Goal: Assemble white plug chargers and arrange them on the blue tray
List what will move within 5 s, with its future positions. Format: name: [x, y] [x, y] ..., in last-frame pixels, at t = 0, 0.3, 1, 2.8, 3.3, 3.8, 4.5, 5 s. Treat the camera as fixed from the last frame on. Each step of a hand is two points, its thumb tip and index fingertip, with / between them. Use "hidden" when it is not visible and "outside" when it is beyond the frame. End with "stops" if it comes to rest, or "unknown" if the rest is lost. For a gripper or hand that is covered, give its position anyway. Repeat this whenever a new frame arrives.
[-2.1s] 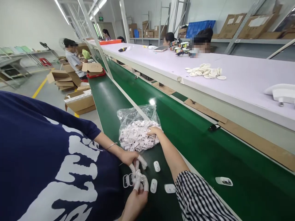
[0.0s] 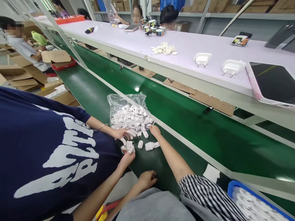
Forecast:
white charger housing: hidden hidden [175, 178] [175, 182] [176, 183] [175, 179] [169, 178] [164, 175]
right hand: [150, 127]/[149, 128] [144, 124]/[149, 122] [174, 146]/[175, 144] [176, 182]/[171, 176] [175, 183]/[174, 179] [177, 180]/[176, 179] [177, 168]/[172, 161] [139, 130]/[142, 129]

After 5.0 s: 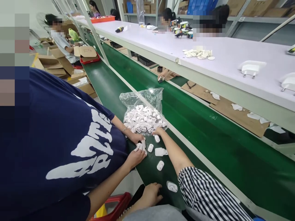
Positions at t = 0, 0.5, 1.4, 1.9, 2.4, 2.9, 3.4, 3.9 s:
white charger housing: [172, 187] [172, 187] [172, 187] [172, 187] [172, 187] [172, 187] [172, 187] [169, 181]
white charger housing: [203, 205] [203, 205] [204, 204] [205, 205] [204, 205] [204, 207] [173, 193] [169, 188]
white plug charger: [160, 166] [160, 166] [160, 166] [160, 166] [160, 166] [160, 166] [160, 166] [169, 173]
white two-pin plug insert: [154, 132] [182, 151] hidden hidden hidden hidden hidden hidden
left hand: [142, 153]/[147, 153] [161, 171]/[161, 167] [206, 212]/[211, 204] [207, 212]/[208, 206] unknown
right hand: [152, 133]/[155, 131] [181, 151]/[181, 152] [212, 216]/[208, 207] [211, 214]/[209, 205] [208, 212]/[206, 209] [205, 214]/[201, 207] [176, 202]/[175, 184] [168, 197]/[172, 170]

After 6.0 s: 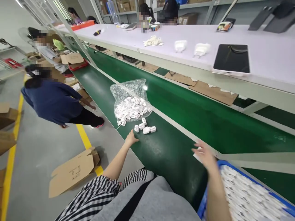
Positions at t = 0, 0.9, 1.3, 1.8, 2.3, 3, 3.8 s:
bunch of five white chargers: [145, 127] [144, 128] [144, 128] [143, 128] [142, 128] [146, 128] outside
left hand: [139, 140]/[133, 131] [142, 134]/[139, 121] [145, 137]/[135, 123] [146, 136]/[136, 124] [145, 135]/[136, 123] [150, 133]/[139, 122] outside
right hand: [191, 153]/[190, 143] [146, 135]/[144, 127] [147, 129]/[143, 123] [146, 121]/[140, 118] [141, 120]/[139, 118] [143, 116]/[139, 118] outside

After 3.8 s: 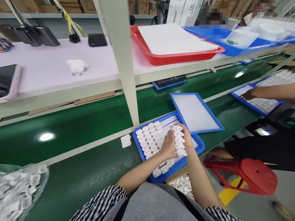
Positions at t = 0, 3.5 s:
right hand: [181, 126]/[177, 125] [170, 147]/[167, 151]

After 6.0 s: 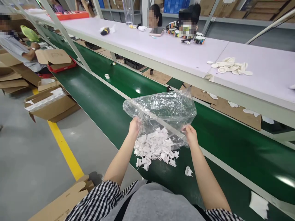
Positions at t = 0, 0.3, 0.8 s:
clear plastic bag of white plug parts: [159, 126] [156, 136] [156, 136]
left hand: [136, 116]/[138, 119] [135, 120]/[136, 120] [139, 141]/[139, 142]
right hand: [184, 125]/[183, 128] [191, 144]/[193, 141] [175, 162]/[179, 156]

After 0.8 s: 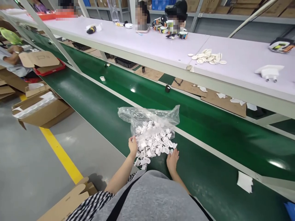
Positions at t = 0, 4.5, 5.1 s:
white two-pin plug insert: hidden [185, 156] [228, 198]
left hand: [134, 137]/[134, 137] [183, 154]/[184, 154] [233, 203]/[230, 198]
right hand: [169, 152]/[174, 147] outside/[231, 215] outside

